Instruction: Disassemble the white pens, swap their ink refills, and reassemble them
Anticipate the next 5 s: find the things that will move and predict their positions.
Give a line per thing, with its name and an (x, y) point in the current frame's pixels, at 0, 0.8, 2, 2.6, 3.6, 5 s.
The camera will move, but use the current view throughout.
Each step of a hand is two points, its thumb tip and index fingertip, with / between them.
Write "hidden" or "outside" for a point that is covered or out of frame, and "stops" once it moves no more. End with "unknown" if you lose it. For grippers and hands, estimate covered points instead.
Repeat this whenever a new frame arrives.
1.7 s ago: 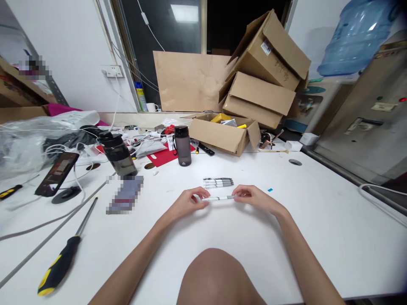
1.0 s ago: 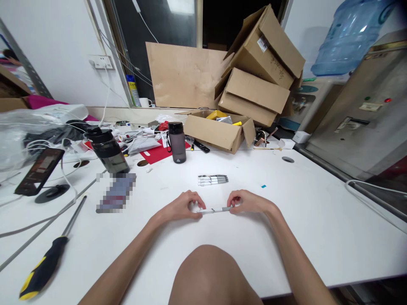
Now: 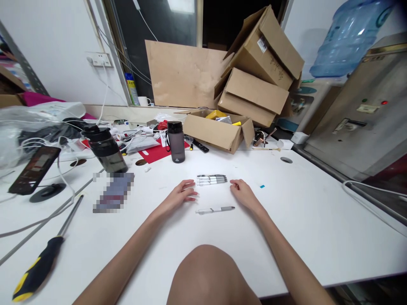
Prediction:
left hand: (194, 187)/(195, 182) (195, 187)/(195, 181) (200, 189)/(203, 195) (199, 187)/(194, 200) (201, 188)/(197, 201) (199, 186)/(201, 194)
right hand: (233, 186)/(229, 183) (228, 181)/(229, 181) (222, 186)/(223, 195) (219, 187)/(218, 192) (218, 190)/(216, 190) (232, 176)/(233, 173)

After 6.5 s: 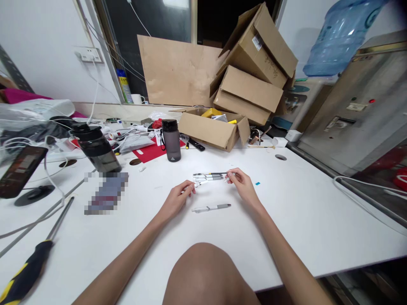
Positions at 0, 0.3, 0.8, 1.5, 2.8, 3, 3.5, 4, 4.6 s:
left hand: (195, 185)/(197, 191) (196, 186)/(198, 192) (196, 186)/(197, 194) (196, 186)/(198, 193) (196, 186)/(199, 191) (196, 186)/(200, 190) (193, 185)/(197, 188) (190, 183)/(194, 184) (190, 182)/(194, 184)
right hand: (229, 173)/(228, 175) (228, 173)/(227, 178) (232, 169)/(231, 180) (227, 175)/(227, 174) (233, 169)/(231, 182) (234, 168)/(232, 183) (230, 172)/(229, 177) (229, 173)/(229, 173) (230, 171)/(230, 180)

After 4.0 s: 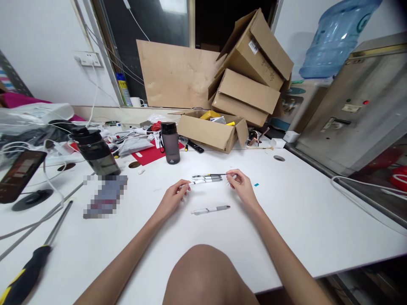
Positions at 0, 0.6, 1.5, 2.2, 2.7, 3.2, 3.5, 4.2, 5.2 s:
white pen with grey grip: (197, 182) (198, 182) (199, 186) (198, 183) (198, 182) (201, 184) (202, 185) (203, 186) (205, 187)
black ink refill: (218, 175) (218, 177) (212, 184) hidden hidden hidden hidden hidden hidden
left hand: (189, 185)/(192, 186) (189, 184)/(193, 186) (195, 189)/(198, 186) (193, 186)/(195, 183) (192, 185)/(194, 182) (195, 188)/(197, 185) stops
right hand: (227, 175)/(227, 175) (229, 172)/(229, 181) (216, 183)/(217, 188) (227, 178)/(225, 176) (226, 176)/(223, 175) (218, 181)/(216, 180) (218, 182)/(215, 181) stops

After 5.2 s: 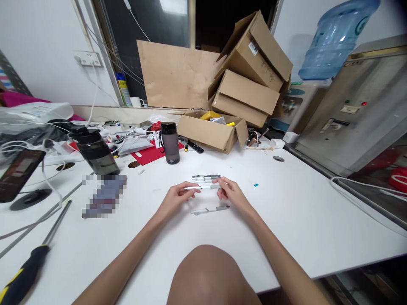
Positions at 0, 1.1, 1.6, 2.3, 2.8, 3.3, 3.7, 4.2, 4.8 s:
white pen with grey grip: (204, 187) (194, 191) (204, 185) (226, 186) stops
left hand: (196, 190)/(199, 187) (194, 184)/(198, 181) (200, 191)/(204, 188) (192, 193)/(197, 194) (192, 197)/(196, 198) stops
right hand: (219, 181)/(213, 184) (200, 196)/(196, 193) (209, 183)/(206, 185) (244, 168)/(240, 178) (241, 170)/(243, 179) (243, 171)/(244, 180) (243, 170)/(245, 179) stops

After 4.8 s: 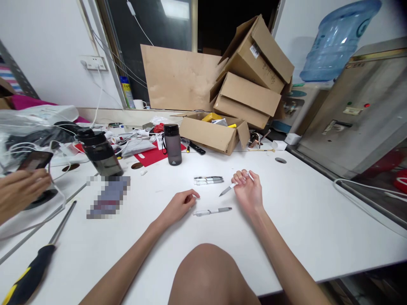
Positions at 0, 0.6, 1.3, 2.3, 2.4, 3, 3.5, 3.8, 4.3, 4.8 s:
white pen with grey grip: (231, 187) (230, 185) (208, 189) (212, 208) stops
left hand: (196, 199)/(200, 200) (197, 195)/(200, 188) (198, 190)/(199, 190) (200, 206)/(197, 210) (200, 206)/(197, 210) (201, 216)/(201, 210) (199, 199)/(200, 203) (192, 188)/(192, 186) (194, 183)/(192, 181) (194, 186)/(194, 181)
right hand: (248, 170)/(249, 179) (228, 175)/(226, 173) (219, 187)/(217, 189) (221, 205)/(220, 207) (222, 205)/(220, 207) (223, 211)/(219, 207) (223, 195)/(221, 199) (229, 188)/(227, 182) (227, 188)/(224, 181) (221, 188)/(221, 186)

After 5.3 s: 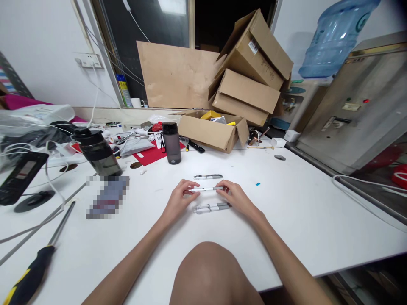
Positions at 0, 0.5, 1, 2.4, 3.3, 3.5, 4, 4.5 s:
left hand: (200, 192)/(200, 188) (198, 189)/(201, 197) (198, 188)/(199, 199) (200, 188)/(205, 193) (199, 186)/(200, 205) (198, 186)/(203, 200) (199, 187)/(204, 197) (196, 187)/(200, 187)
right hand: (218, 189)/(216, 191) (220, 187)/(220, 197) (218, 186)/(218, 196) (215, 190)/(214, 190) (216, 186)/(214, 186) (216, 186)/(216, 183) (218, 183)/(219, 180) (225, 177)/(226, 177)

